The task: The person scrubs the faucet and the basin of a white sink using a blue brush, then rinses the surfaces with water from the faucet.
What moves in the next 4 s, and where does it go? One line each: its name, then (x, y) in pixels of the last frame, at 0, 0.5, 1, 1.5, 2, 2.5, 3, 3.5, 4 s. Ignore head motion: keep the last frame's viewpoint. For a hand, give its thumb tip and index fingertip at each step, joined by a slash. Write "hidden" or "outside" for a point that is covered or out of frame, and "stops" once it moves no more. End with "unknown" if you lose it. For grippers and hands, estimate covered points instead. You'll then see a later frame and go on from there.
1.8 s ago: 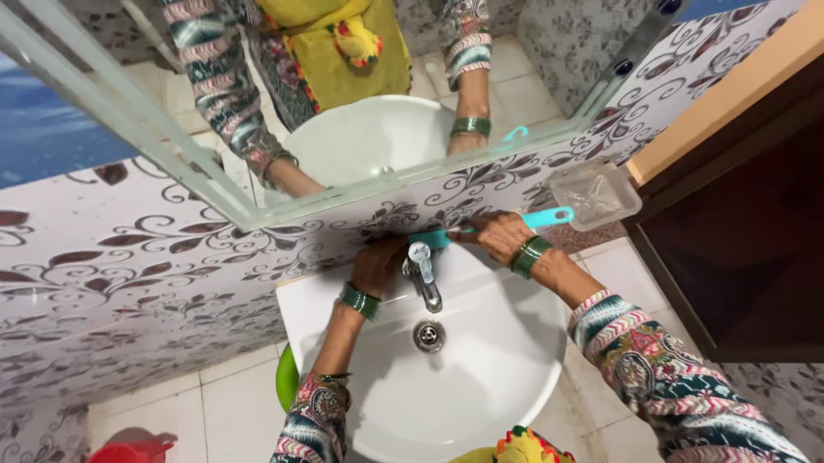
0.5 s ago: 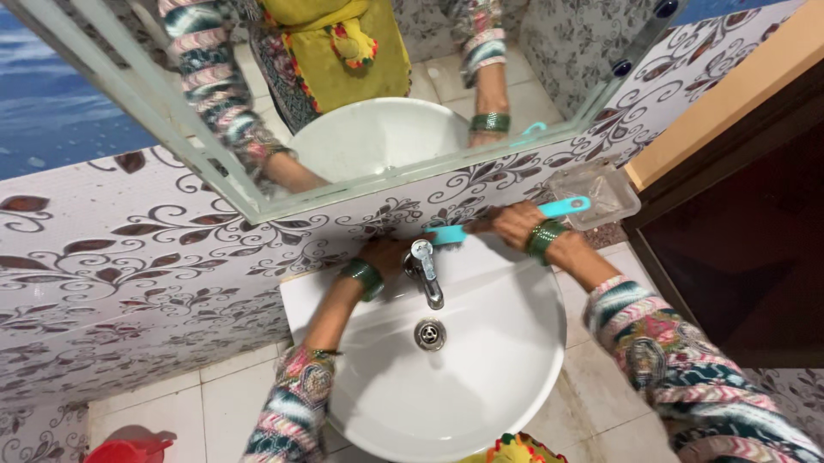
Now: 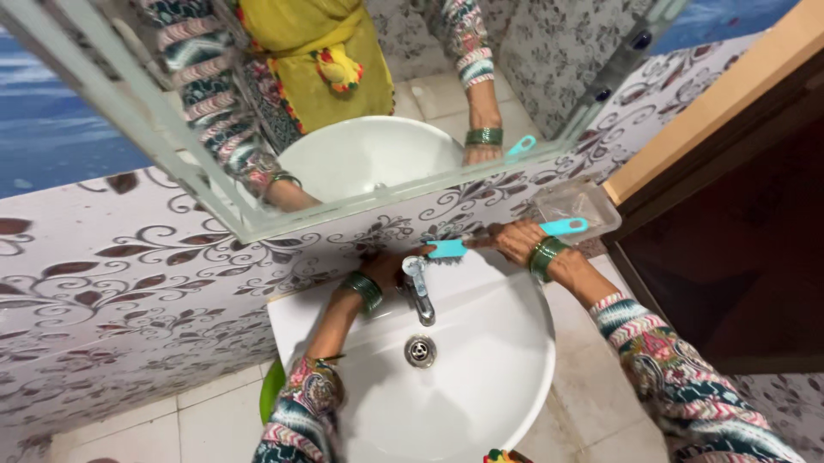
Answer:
blue scrub brush: (507, 238) (521, 236) (529, 247) (554, 257) (568, 275) (589, 294) (580, 280) (555, 273) (536, 278)
left hand: (407, 267)/(429, 248) (420, 262)/(440, 253) (408, 262)/(415, 247) (479, 261)/(490, 248) (499, 256)/(509, 245) (527, 256)/(534, 250) (519, 248)/(520, 244) (482, 256)/(491, 249) (468, 272)/(470, 263)
right hand: (504, 241)/(468, 243) (514, 244)/(477, 240) (523, 250)/(498, 244) (535, 256)/(506, 248) (547, 275)/(523, 253) (565, 286)/(547, 261) (563, 270)/(540, 247) (535, 271)/(501, 253) (520, 281)/(487, 265)

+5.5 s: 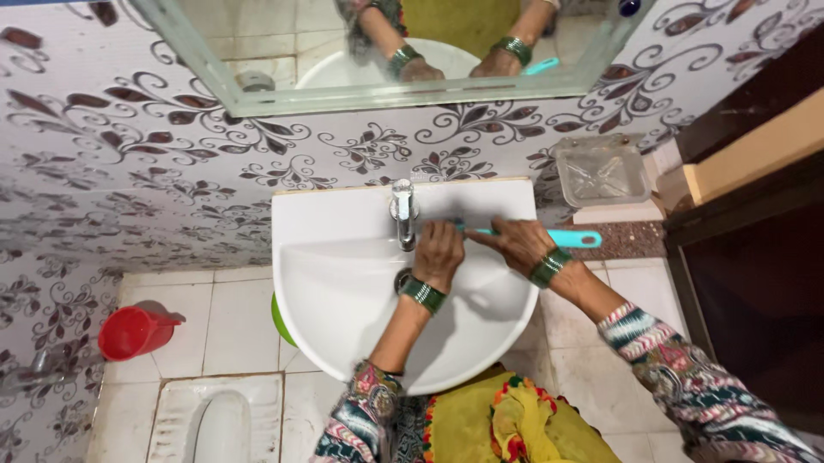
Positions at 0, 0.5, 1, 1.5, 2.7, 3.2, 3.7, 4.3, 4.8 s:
blue scrub brush: (523, 237) (511, 232) (498, 224) (490, 238) (492, 240) (467, 264) (396, 264) (392, 249) (404, 269)
left hand: (448, 235)/(449, 229) (437, 252)/(444, 233) (411, 254)/(403, 219) (406, 249)/(401, 228) (404, 255)/(396, 232) (405, 254)/(389, 225) (371, 223)/(373, 201) (381, 187)/(380, 171) (385, 198)/(376, 188)
right hand: (503, 242)/(466, 230) (494, 237)/(461, 226) (483, 233)/(445, 222) (476, 242)/(440, 230) (475, 243)/(440, 229) (467, 266)/(433, 243) (406, 284)/(395, 239) (388, 253)/(390, 201) (397, 269)/(401, 222)

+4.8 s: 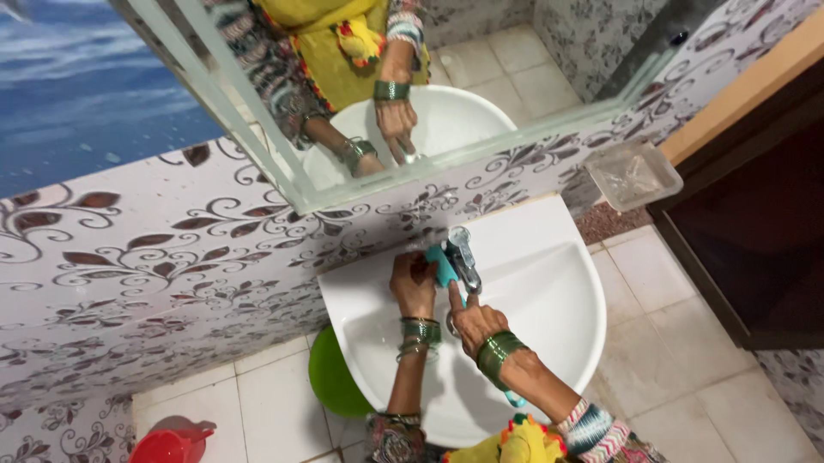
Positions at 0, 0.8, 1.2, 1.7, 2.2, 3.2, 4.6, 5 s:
blue scrub brush: (474, 324) (474, 331) (470, 315) (446, 291) (468, 299) (435, 281) (408, 281) (448, 285)
left hand: (430, 257)/(418, 250) (431, 262)/(421, 256) (427, 264)/(419, 259) (402, 266)/(401, 245) (420, 267)/(427, 254) (356, 285)/(364, 268) (331, 295)/(336, 280) (371, 275)/(377, 261)
right hand: (467, 326)/(456, 278) (465, 324)/(453, 278) (473, 328)/(454, 275) (456, 305)/(425, 266) (475, 302)/(444, 267) (424, 287)/(382, 270) (401, 296)/(360, 280) (437, 291)/(398, 265)

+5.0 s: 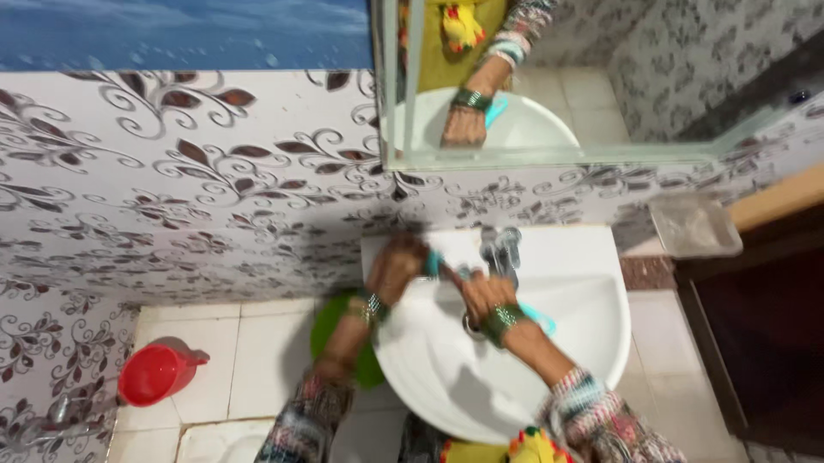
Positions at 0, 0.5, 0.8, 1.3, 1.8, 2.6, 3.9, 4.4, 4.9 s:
blue scrub brush: (487, 291) (519, 302) (481, 299) (497, 278) (526, 236) (558, 237) (630, 271) (626, 294) (656, 311)
left hand: (416, 261)/(426, 249) (457, 260)/(466, 253) (411, 266)/(424, 259) (431, 260)/(441, 248) (454, 255)/(458, 236) (467, 255)/(479, 242) (536, 287)/(555, 246) (529, 277)/(548, 263) (567, 276)/(584, 265)
right hand: (474, 294)/(443, 259) (504, 312)/(483, 267) (468, 297)/(446, 264) (479, 277)/(462, 250) (497, 242)/(483, 239) (549, 239)/(512, 232) (623, 278)/(576, 257) (595, 284)/(571, 270) (621, 293)/(596, 272)

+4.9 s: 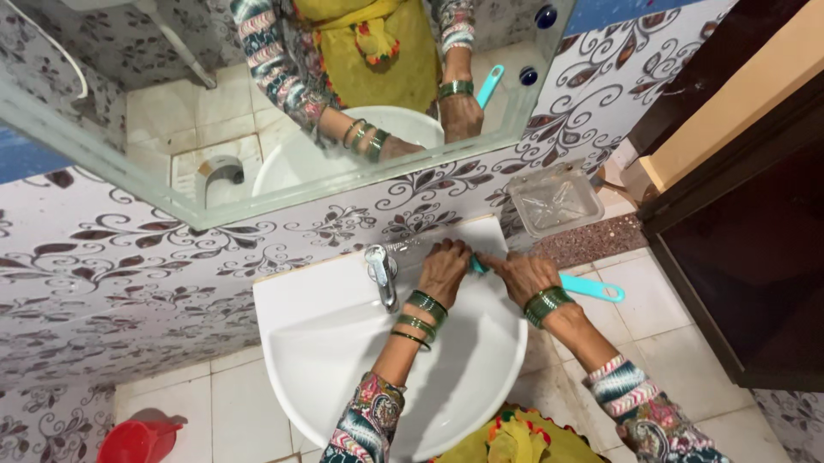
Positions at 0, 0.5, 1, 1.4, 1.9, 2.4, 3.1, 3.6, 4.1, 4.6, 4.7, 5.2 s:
blue scrub brush: (541, 278) (549, 278) (552, 292) (537, 284) (509, 276) (492, 266) (494, 238) (547, 253) (560, 272) (576, 296) (577, 286) (565, 275)
left hand: (451, 263)/(464, 248) (475, 245)/(479, 241) (484, 248)/(492, 243) (476, 245)/(477, 246) (439, 258)/(441, 257) (421, 270)/(422, 267) (423, 258)/(425, 255) (468, 247)/(471, 244) (493, 246)/(502, 246) (493, 264)/(499, 263) (493, 256)/(499, 256) (486, 276)/(495, 269)
right hand: (507, 267)/(480, 252) (520, 261)/(494, 238) (523, 272)/(506, 242) (507, 273)/(492, 243) (472, 269)/(459, 261) (455, 268)/(441, 268) (463, 250)/(441, 246) (514, 254)/(485, 245) (532, 264)/(508, 245) (548, 285)/(524, 266) (548, 276)/(523, 256) (530, 276)/(510, 264)

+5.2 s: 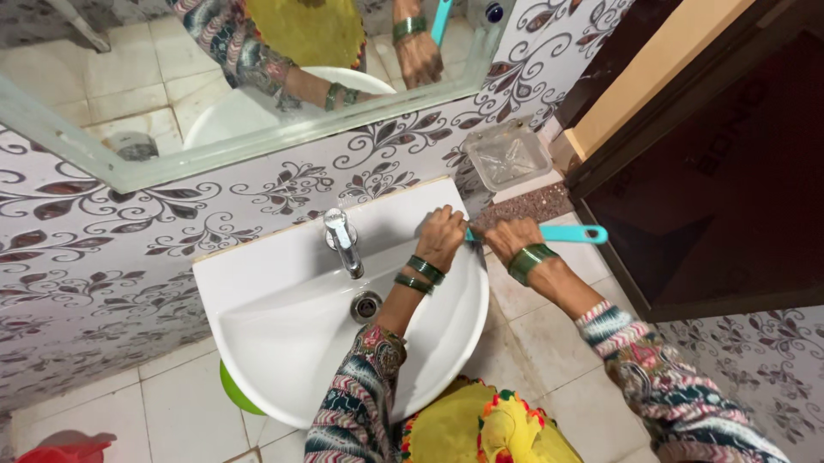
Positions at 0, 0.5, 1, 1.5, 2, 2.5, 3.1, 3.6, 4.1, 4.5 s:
blue scrub brush: (528, 234) (490, 240) (463, 250) (427, 255) (443, 256) (454, 259) (456, 270) (436, 281) (427, 283) (408, 259)
left hand: (454, 240)/(462, 233) (443, 266)/(449, 255) (430, 283)/(417, 274) (399, 289)/(381, 289) (406, 295)/(385, 291) (403, 291)/(381, 289) (395, 293)/(377, 281) (374, 296)/(359, 288) (360, 291)/(346, 276) (344, 283)/(328, 267)
right hand: (496, 238)/(476, 228) (477, 263)/(469, 257) (447, 270)/(434, 258) (417, 279)/(399, 270) (426, 274)/(403, 272) (434, 271)/(400, 276) (443, 275)/(404, 273) (422, 282)/(385, 282) (413, 280)/(383, 273) (390, 265)/(371, 260)

